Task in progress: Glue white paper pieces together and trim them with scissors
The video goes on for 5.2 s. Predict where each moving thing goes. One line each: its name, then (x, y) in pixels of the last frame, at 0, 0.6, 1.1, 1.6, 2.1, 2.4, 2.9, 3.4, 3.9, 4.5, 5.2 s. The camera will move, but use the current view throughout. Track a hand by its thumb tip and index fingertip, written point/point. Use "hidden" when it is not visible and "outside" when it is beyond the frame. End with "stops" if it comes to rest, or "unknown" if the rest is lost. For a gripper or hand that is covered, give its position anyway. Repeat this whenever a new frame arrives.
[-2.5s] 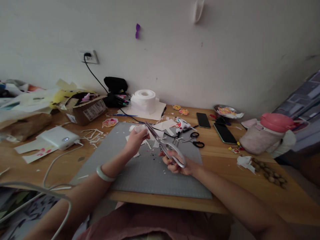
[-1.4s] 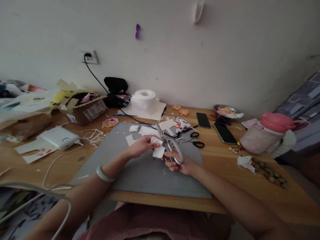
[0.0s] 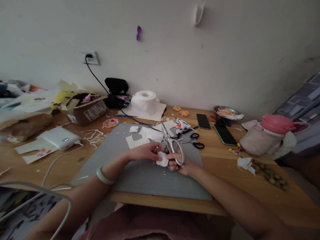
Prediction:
large white-handled scissors: (171, 147) (172, 146) (170, 144) (167, 145) stops
small white paper cutout: (162, 159) (161, 155) (151, 141) (143, 128) stops
left hand: (162, 160)/(161, 153) (162, 158)/(160, 151) (156, 139)/(155, 139) (149, 129)/(146, 124) (147, 128)/(140, 126) (148, 127)/(143, 127) (147, 127)/(142, 125) (148, 128)/(143, 125) (146, 128)/(142, 123) (145, 126)/(142, 125) (147, 128)/(142, 127)
right hand: (165, 158)/(166, 153) (166, 158)/(166, 152) (171, 150)/(162, 153) (171, 158)/(159, 156) (168, 158)/(155, 159) (168, 157)/(155, 159) (166, 157)/(156, 159) (167, 159)/(158, 159) (166, 158)/(159, 159) (171, 148)/(158, 158) (169, 151)/(159, 159)

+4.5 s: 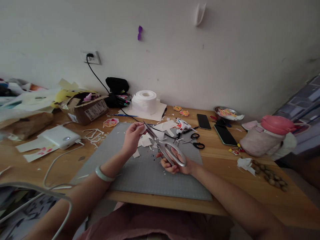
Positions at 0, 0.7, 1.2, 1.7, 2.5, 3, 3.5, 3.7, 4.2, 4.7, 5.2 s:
right hand: (171, 148)/(159, 158) (169, 151)/(159, 159) (169, 153)/(160, 159) (165, 160)/(158, 160) (164, 160)/(159, 159) (168, 154)/(159, 158) (167, 155)/(159, 159) (167, 156)/(159, 159) (165, 157)/(160, 159) (165, 155)/(161, 158) (168, 155)/(158, 159)

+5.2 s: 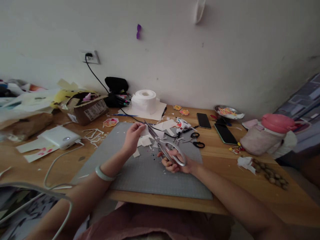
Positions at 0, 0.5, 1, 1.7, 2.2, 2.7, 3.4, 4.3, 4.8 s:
right hand: (167, 154)/(158, 159) (167, 156)/(158, 159) (164, 158)/(159, 160) (164, 158)/(160, 159) (164, 158)/(160, 159) (165, 158)/(161, 159) (166, 159)/(161, 159) stops

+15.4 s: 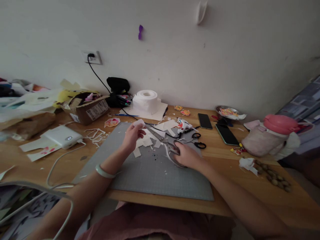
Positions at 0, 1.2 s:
large white-handled scissors: (167, 145) (177, 142)
small white paper cutout: (139, 124) (163, 146)
left hand: (144, 125)/(143, 126) (163, 144)/(163, 139)
right hand: (173, 156)/(172, 152) (167, 149)/(167, 148)

